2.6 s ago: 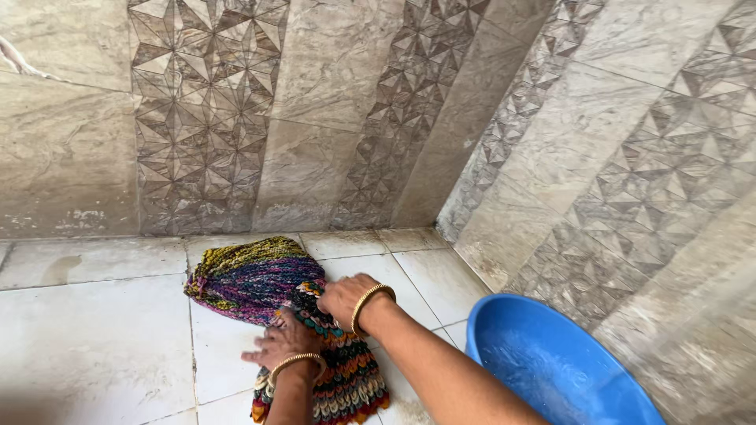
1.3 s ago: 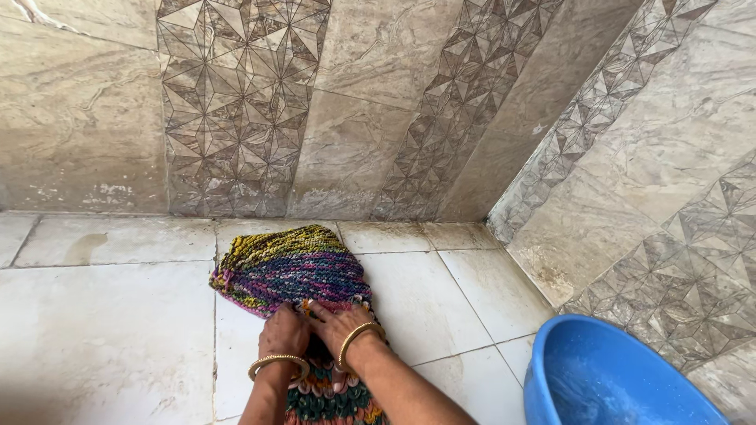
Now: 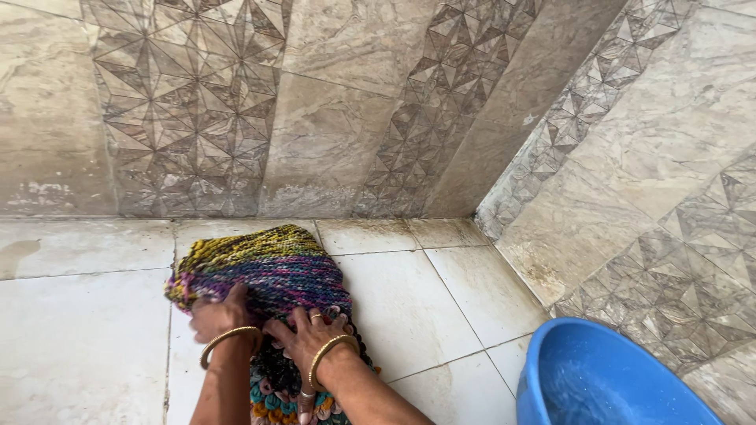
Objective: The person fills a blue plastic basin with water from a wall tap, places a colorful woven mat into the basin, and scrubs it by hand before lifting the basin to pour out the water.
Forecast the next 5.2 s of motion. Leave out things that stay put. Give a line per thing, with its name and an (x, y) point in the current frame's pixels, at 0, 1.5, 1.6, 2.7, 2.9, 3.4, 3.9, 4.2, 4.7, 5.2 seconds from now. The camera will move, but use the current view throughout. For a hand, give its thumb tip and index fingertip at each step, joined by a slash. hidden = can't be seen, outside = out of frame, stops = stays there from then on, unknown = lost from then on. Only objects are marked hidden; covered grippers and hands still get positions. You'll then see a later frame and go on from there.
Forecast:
yellow and purple woven mat: (260, 272) (270, 333) (269, 334) (291, 344) (293, 343) (265, 418) (292, 424) outside (285, 406) (319, 322)
left hand: (245, 291)/(221, 302) (335, 296)/(319, 294) (339, 301)/(322, 298) (301, 334)/(276, 292) (289, 320)/(261, 316) (302, 299)/(270, 305) (343, 336)/(334, 317) (325, 360)/(295, 298) (278, 302)/(271, 303) (304, 218)/(303, 202)
right hand: (306, 419)/(271, 325) (331, 382)/(333, 381) (345, 353)/(363, 345) (358, 367)/(349, 317) (368, 333)/(351, 305) (302, 321)/(288, 293) (320, 324)/(367, 279) (346, 353)/(338, 319) (301, 375)/(363, 279) (349, 269)/(371, 205)

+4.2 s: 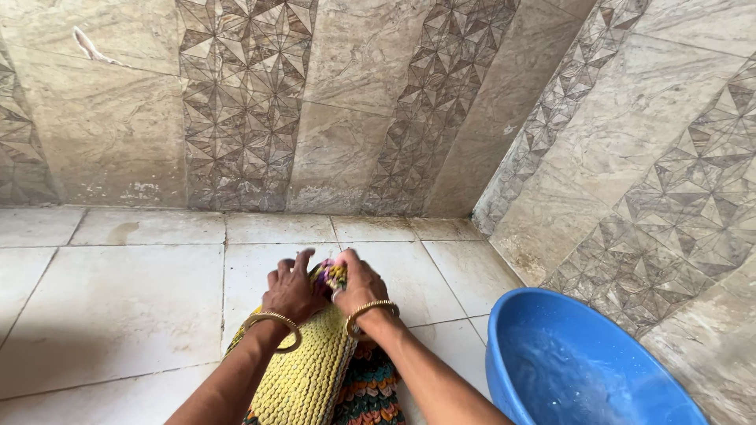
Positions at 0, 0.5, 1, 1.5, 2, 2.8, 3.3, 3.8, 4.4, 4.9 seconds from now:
yellow and purple woven mat: (301, 348) (301, 327) (324, 265) (337, 315) (341, 314) (446, 265) (577, 317) (556, 398) (562, 408) (556, 401)
left hand: (330, 301)/(310, 258) (297, 255)/(293, 257) (311, 192)/(311, 184) (331, 270)/(321, 258) (321, 264)/(313, 252) (450, 216)/(444, 190) (586, 265)/(584, 241) (560, 343)/(564, 324) (543, 360)/(567, 350) (572, 423)/(567, 390)
right hand: (345, 298)/(339, 273) (311, 302)/(356, 244) (341, 229)/(356, 188) (348, 289)/(364, 263) (348, 301)/(366, 282) (465, 247)/(471, 236) (596, 307)/(617, 285) (566, 386)/(584, 373) outside/(602, 398) outside/(605, 392)

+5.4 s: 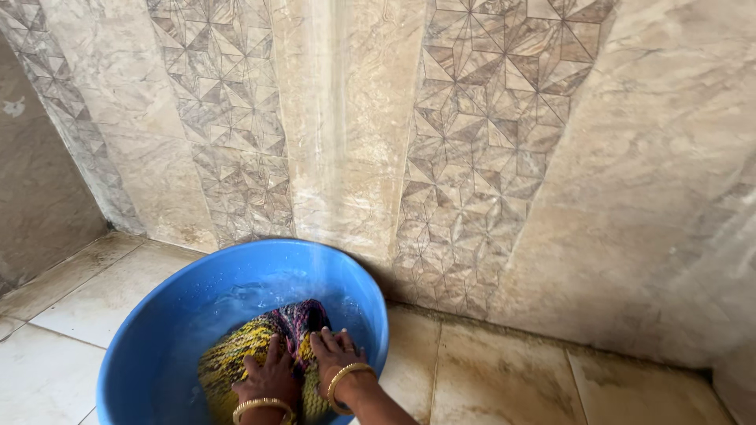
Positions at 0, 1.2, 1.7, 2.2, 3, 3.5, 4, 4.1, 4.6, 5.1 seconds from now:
yellow and purple woven mat: (269, 357) (281, 328) (284, 353) (290, 341) (285, 352) (289, 339) (267, 343) (267, 345) (250, 350) (263, 337)
left hand: (301, 379)/(288, 353) (309, 354)/(313, 334) (319, 371)/(309, 367) (272, 305)/(263, 310) (315, 403)/(288, 352) (301, 324)/(288, 327) (234, 326)/(223, 340) (223, 348)/(188, 335) (281, 403)/(277, 364) (267, 368)/(271, 346)
right hand: (325, 386)/(313, 334) (337, 370)/(336, 347) (347, 384)/(355, 355) (289, 360)/(309, 330) (330, 339)/(338, 339) (316, 293)/(316, 291) (301, 350)/(319, 336) (301, 364)/(320, 344) (288, 410)/(301, 355) (307, 393)/(300, 376)

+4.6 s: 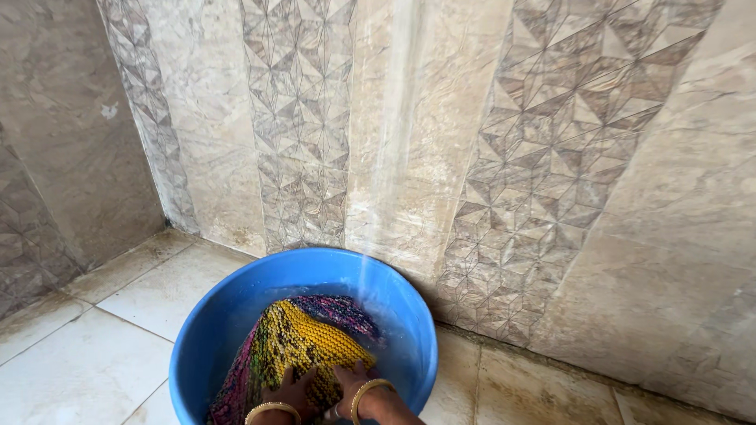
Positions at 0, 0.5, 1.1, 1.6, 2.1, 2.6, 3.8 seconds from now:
yellow and purple woven mat: (293, 354) (301, 343) (326, 350) (291, 350) (293, 350) (292, 343) (313, 344)
left hand: (319, 412)/(315, 372) (303, 376)/(308, 353) (312, 367)/(295, 367) (272, 336)/(267, 350) (337, 412)/(309, 359) (322, 383)/(320, 345) (302, 306)/(286, 313)
right hand: (329, 419)/(340, 365) (342, 405)/(334, 387) (338, 396)/(376, 341) (334, 343)/(332, 349) (341, 420)/(347, 378) (354, 422)/(362, 391) (359, 335)/(369, 357)

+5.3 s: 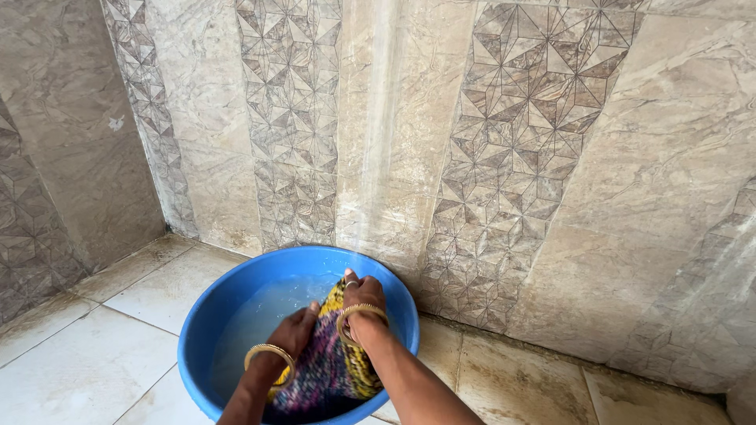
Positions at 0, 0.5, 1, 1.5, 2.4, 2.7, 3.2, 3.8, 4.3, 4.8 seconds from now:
yellow and purple woven mat: (326, 354) (318, 362) (316, 369) (314, 367) (310, 335) (314, 332) (304, 336) (299, 349) (306, 352) (296, 348)
left hand: (316, 307)/(315, 309) (322, 317)/(309, 310) (310, 331)/(309, 317) (324, 316)/(311, 312) (308, 312)/(299, 270) (305, 319)/(309, 276) (289, 335)/(276, 316) (291, 361)/(264, 347) (292, 356)/(263, 339) (284, 298)/(268, 288)
right hand: (349, 271)/(352, 291) (342, 286)/(336, 288) (313, 386)/(330, 348) (322, 335)/(335, 321) (316, 358)/(331, 288) (320, 369)/(330, 296) (309, 376)/(299, 330) (319, 383)/(304, 342) (325, 408)/(325, 351) (316, 407)/(350, 331)

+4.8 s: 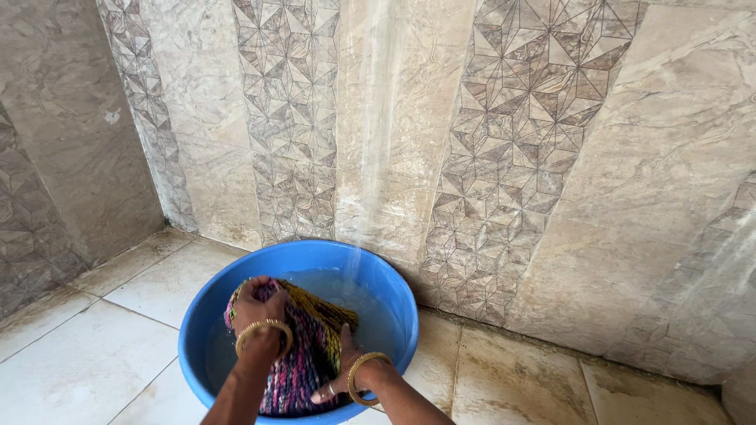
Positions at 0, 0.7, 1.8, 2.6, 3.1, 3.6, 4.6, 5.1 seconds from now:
yellow and purple woven mat: (295, 345) (271, 342) (277, 329) (297, 316) (314, 324) (315, 326) (225, 318) (100, 321)
left hand: (283, 295)/(266, 284) (294, 294)/(281, 286) (309, 346)/(303, 314) (342, 345)/(349, 330) (370, 355)/(361, 337) (319, 292)/(318, 278) (163, 271)/(158, 241) outside
right hand: (315, 403)/(349, 327) (307, 360)/(330, 317) (336, 381)/(344, 353) (358, 368)/(365, 366) (368, 378)/(378, 366) (344, 329)/(380, 330) (268, 286)/(227, 293) (175, 275)/(125, 285)

